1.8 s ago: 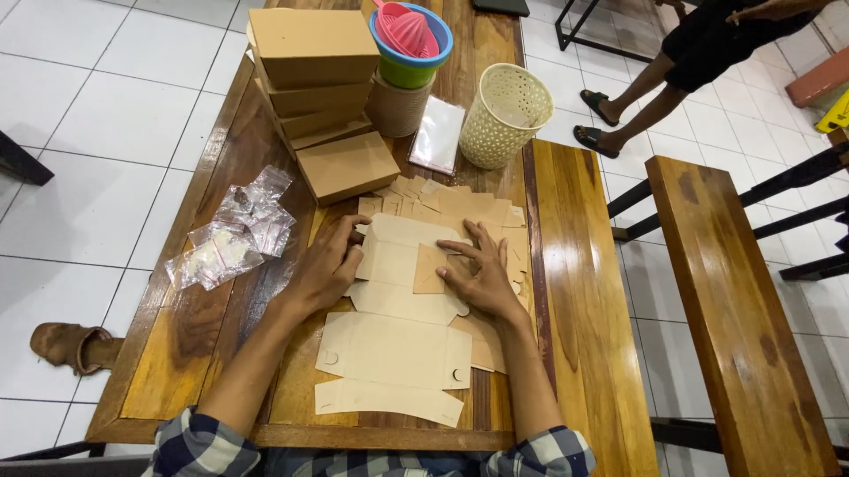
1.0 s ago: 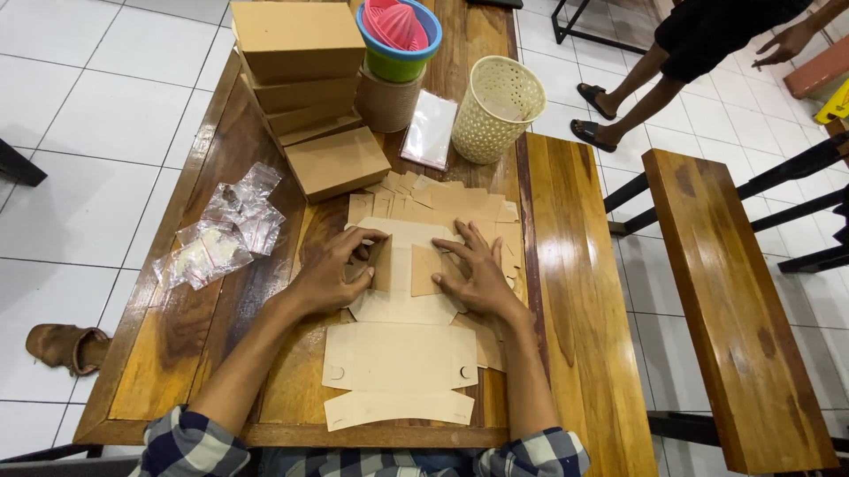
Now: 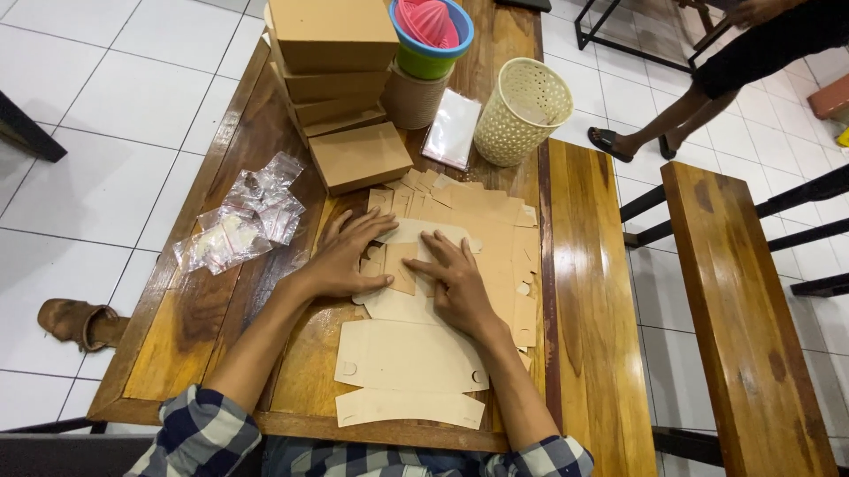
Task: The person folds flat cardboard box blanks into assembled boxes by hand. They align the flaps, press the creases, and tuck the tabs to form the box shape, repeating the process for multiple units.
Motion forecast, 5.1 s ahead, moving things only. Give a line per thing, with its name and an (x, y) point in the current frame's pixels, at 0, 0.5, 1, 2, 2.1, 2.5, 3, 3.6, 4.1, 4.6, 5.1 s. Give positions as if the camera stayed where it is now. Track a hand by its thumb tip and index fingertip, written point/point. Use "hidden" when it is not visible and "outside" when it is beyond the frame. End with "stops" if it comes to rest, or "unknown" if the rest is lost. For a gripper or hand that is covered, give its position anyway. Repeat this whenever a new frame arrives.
left hand: (391, 284)/(398, 229) (385, 279)/(396, 228) (382, 262)/(392, 224) (388, 279)/(397, 228) (388, 283)/(398, 230) (388, 283)/(398, 233) (385, 262)/(390, 204) (385, 260)/(386, 208) (383, 291)/(393, 218) (386, 273)/(392, 218) (384, 252)/(389, 219)

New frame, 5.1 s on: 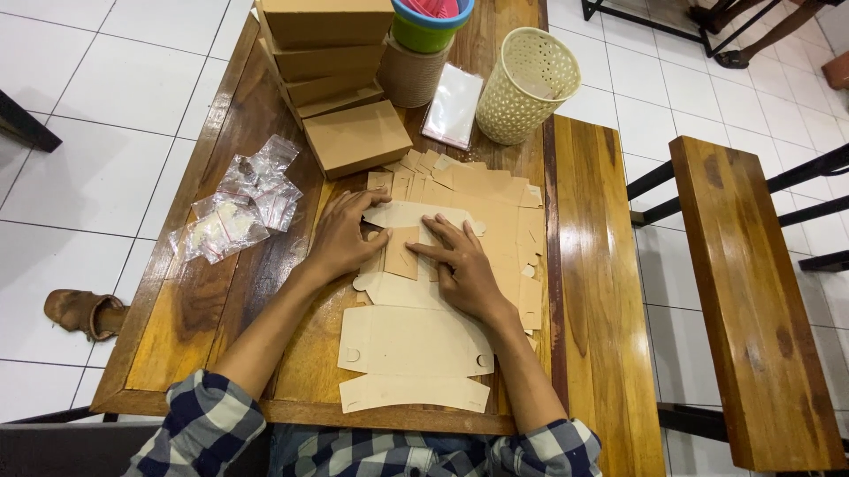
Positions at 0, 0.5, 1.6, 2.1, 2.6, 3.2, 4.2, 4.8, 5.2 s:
flat die-cut cardboard box blank: (415, 303) (415, 304) (409, 311) (417, 289) (406, 298) (400, 308) stops
left hand: (384, 236)/(388, 202) (382, 252)/(387, 203) (356, 216)/(376, 163) (296, 185)/(359, 179) (367, 251)/(361, 235) (423, 287)/(429, 242) stops
right hand: (443, 259)/(409, 246) (444, 260)/(410, 247) (405, 235)/(421, 248) (488, 215)/(480, 210) (473, 253)/(475, 257) (455, 240)/(449, 257) (438, 282)/(450, 227) (442, 254)/(452, 227) (442, 257)/(453, 217)

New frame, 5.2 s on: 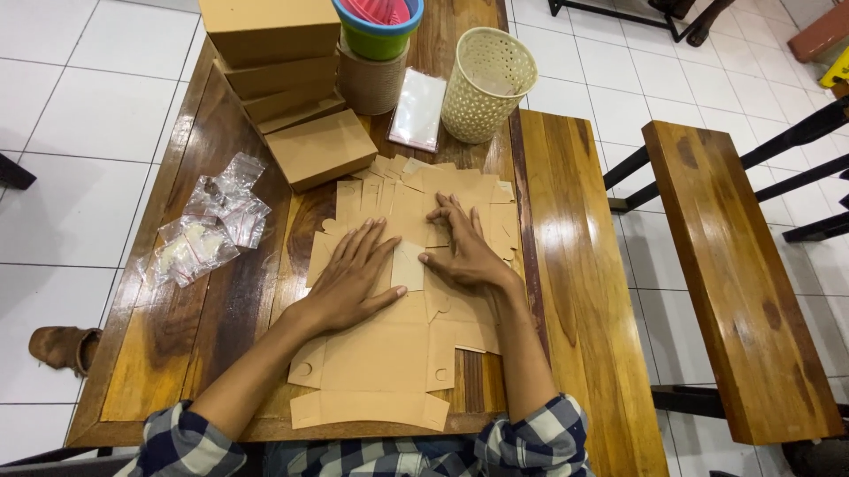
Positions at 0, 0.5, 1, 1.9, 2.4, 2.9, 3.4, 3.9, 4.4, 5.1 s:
left hand: (405, 294)/(401, 243) (404, 294)/(400, 243) (404, 293)/(400, 243) (404, 293)/(401, 243) (404, 294)/(400, 243) (366, 262)/(363, 222) (327, 254)/(316, 227) (336, 266)/(322, 222) (325, 238)/(313, 234) (340, 233)/(343, 218)
right hand: (417, 261)/(425, 220) (417, 291)/(424, 202) (414, 273)/(424, 204) (415, 257)/(423, 205) (414, 286)/(424, 206) (415, 284)/(425, 206) (419, 251)/(423, 207) (421, 254)/(402, 206) (416, 266)/(366, 239) (419, 268)/(371, 220)

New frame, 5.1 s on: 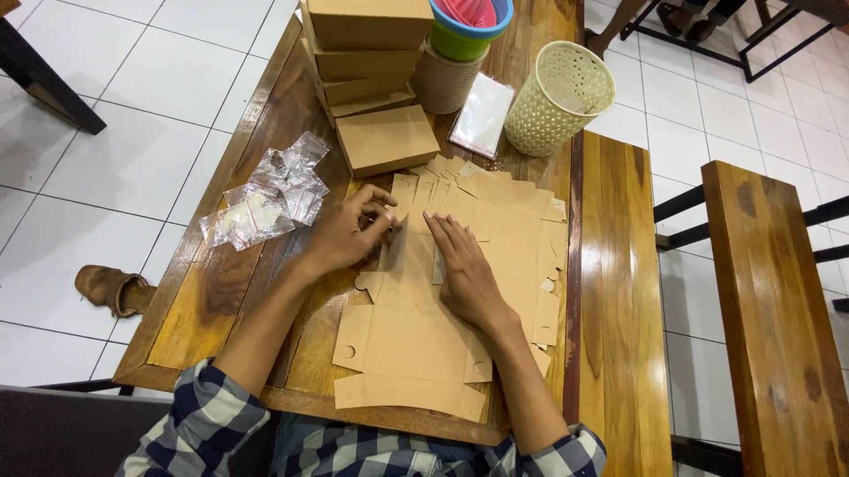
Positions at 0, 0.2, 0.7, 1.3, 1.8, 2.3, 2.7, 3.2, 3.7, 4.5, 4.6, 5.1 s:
left hand: (390, 223)/(395, 209) (397, 240)/(405, 225) (391, 253)/(399, 222) (387, 268)/(392, 228) (388, 238)/(390, 215) (387, 254)/(390, 215) (387, 274)/(393, 221) (385, 267)/(391, 223) (388, 243)/(390, 215) (389, 257)/(394, 219) (387, 264)/(393, 221) (386, 269)/(392, 225)
right hand: (461, 270)/(422, 215) (461, 271)/(418, 221) (458, 267)/(416, 240) stops

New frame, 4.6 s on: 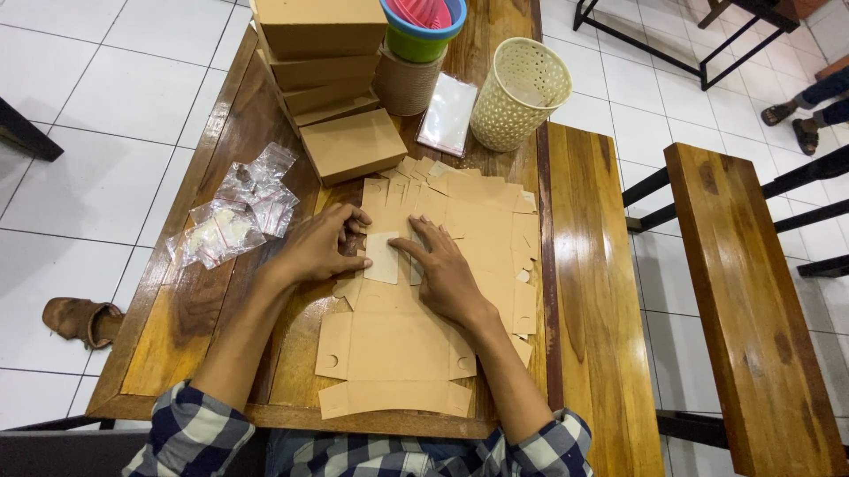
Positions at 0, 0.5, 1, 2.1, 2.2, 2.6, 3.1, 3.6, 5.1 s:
left hand: (363, 270)/(365, 226) (363, 275)/(366, 230) (362, 253)/(362, 224) (362, 258)/(364, 223) (364, 261)/(365, 223) (363, 276)/(366, 228) (364, 248)/(362, 225) (388, 294)/(371, 234) (460, 335)/(448, 253)
right hand: (433, 263)/(390, 244) (432, 262)/(390, 243) (433, 263)/(391, 244) (433, 264)/(390, 244) (434, 263)/(391, 244) (434, 262)/(390, 244) (435, 265)/(391, 243) (445, 259)/(419, 232) (481, 267)/(485, 273)

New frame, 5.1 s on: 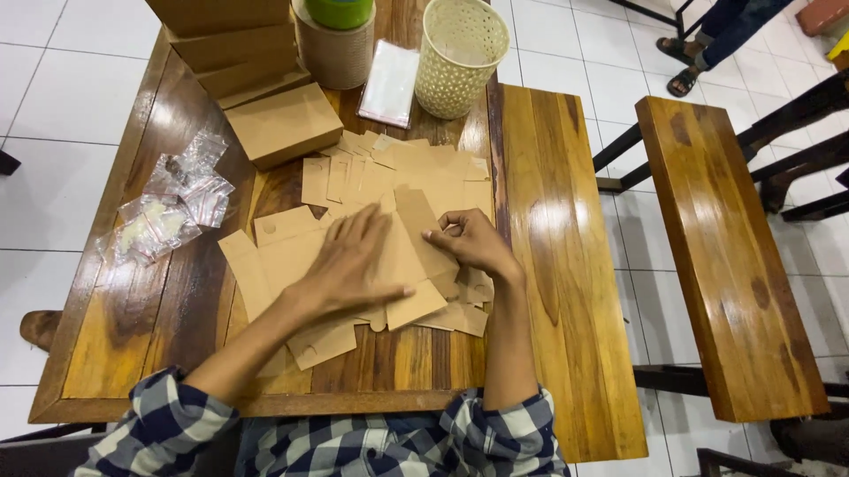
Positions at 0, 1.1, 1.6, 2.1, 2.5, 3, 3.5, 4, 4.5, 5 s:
flat die-cut cardboard box blank: (340, 272) (316, 268) stops
left hand: (409, 306)/(392, 224) (383, 296)/(382, 225) (381, 305)/(390, 233) (383, 313)/(389, 228) stops
right hand: (428, 235)/(434, 241) (395, 267)/(394, 257) (403, 288)/(410, 202) (396, 309)/(411, 209) (392, 269)/(418, 200) (396, 236)/(422, 194) (396, 250)/(421, 200) (393, 288)/(417, 203) (393, 286)/(415, 206) (390, 246)/(417, 199)

